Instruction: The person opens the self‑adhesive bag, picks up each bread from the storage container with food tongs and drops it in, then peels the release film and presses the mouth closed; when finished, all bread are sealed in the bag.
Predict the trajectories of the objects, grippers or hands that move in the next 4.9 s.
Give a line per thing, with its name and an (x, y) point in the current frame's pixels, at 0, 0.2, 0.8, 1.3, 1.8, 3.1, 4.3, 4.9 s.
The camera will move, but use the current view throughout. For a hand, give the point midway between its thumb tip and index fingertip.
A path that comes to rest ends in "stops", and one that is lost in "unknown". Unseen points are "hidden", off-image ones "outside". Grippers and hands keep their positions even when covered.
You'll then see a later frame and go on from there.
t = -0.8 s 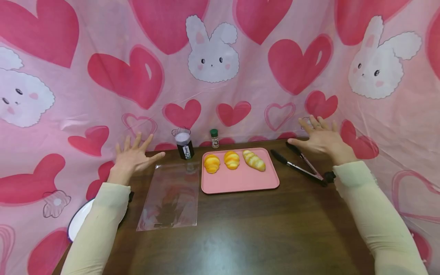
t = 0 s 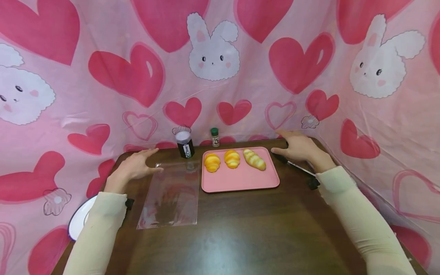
left hand: (158, 160) (157, 165) (157, 175) (158, 179) (159, 183) (157, 192) stops
right hand: (275, 140) (267, 144) (242, 158) (222, 169) (209, 177) (195, 193) stops

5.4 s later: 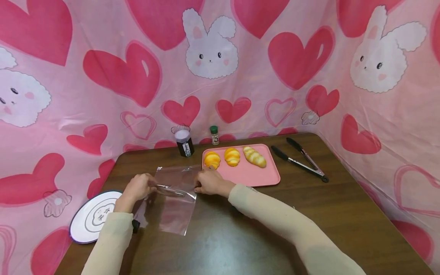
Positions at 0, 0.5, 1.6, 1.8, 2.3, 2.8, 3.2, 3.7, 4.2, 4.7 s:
clear plastic bag: (172, 196) (169, 193) (187, 186) (190, 181) (191, 186) (190, 194) (192, 190) stops
left hand: (154, 188) (151, 180) (169, 170) (170, 170) (174, 172) (183, 170) (197, 166) (201, 167) (197, 167) (195, 170)
right hand: (195, 192) (200, 180) (209, 165) (208, 164) (210, 166) (208, 166) (204, 167) stops

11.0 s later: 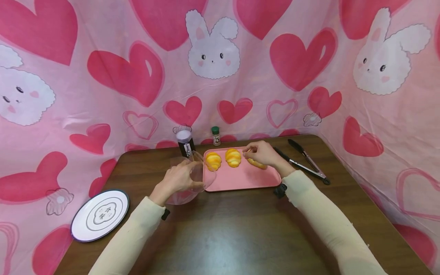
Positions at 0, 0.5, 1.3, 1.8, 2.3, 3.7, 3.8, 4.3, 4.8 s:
metal tongs with black tips: (304, 163) (304, 163) (304, 163) (298, 160) (298, 157) (260, 147) (257, 149) (241, 155) (231, 160)
right hand: (244, 154) (273, 149) (304, 158) (309, 166) (308, 160) (267, 152) (264, 153) (248, 158) (239, 165)

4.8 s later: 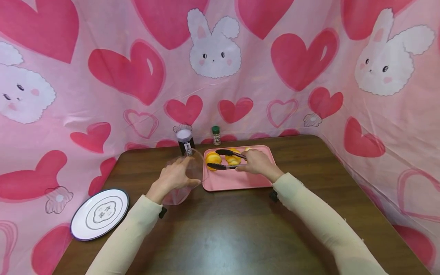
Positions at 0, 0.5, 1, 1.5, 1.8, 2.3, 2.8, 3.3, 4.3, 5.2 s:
clear plastic bag: (182, 182) (181, 181) (180, 181) (179, 180) (179, 179) (176, 178) (177, 179) (177, 175) (172, 169) (169, 169)
metal tongs with black tips: (231, 162) (231, 162) (232, 161) (238, 156) (239, 155) (232, 157) (232, 161) (232, 163) (226, 165) (226, 167)
small golden croissant: (213, 160) (213, 160) (214, 160) (215, 154) (212, 151) (202, 155) (202, 160) (207, 164) (204, 167) (204, 171)
left hand: (196, 172) (196, 172) (195, 172) (193, 171) (193, 170) (193, 173) (187, 171) (187, 166) (194, 168) (194, 167)
right hand: (239, 165) (237, 165) (239, 164) (246, 159) (247, 157) (242, 160) (241, 163) (242, 164) (236, 166) (233, 169)

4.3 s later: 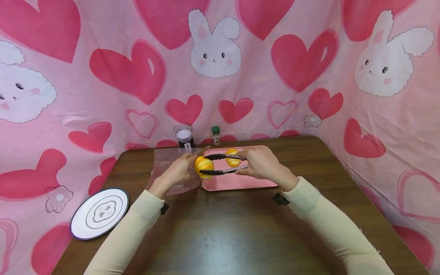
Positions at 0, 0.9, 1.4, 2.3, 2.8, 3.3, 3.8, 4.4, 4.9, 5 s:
clear plastic bag: (172, 169) (169, 168) (172, 176) (173, 176) (170, 179) (170, 181) (173, 177) (170, 173) (168, 168) (169, 168)
metal tongs with black tips: (227, 164) (226, 167) (226, 167) (226, 173) (227, 180) (226, 181) (226, 176) (225, 174) (223, 170) (223, 169)
small golden croissant: (204, 167) (204, 171) (203, 171) (205, 177) (201, 181) (200, 182) (200, 177) (202, 178) (198, 171) (199, 171)
left hand: (194, 167) (194, 166) (195, 172) (197, 175) (197, 177) (195, 178) (198, 176) (200, 173) (199, 169) (199, 169)
right hand: (236, 166) (233, 169) (232, 169) (234, 175) (236, 183) (234, 185) (235, 178) (234, 176) (230, 173) (230, 173)

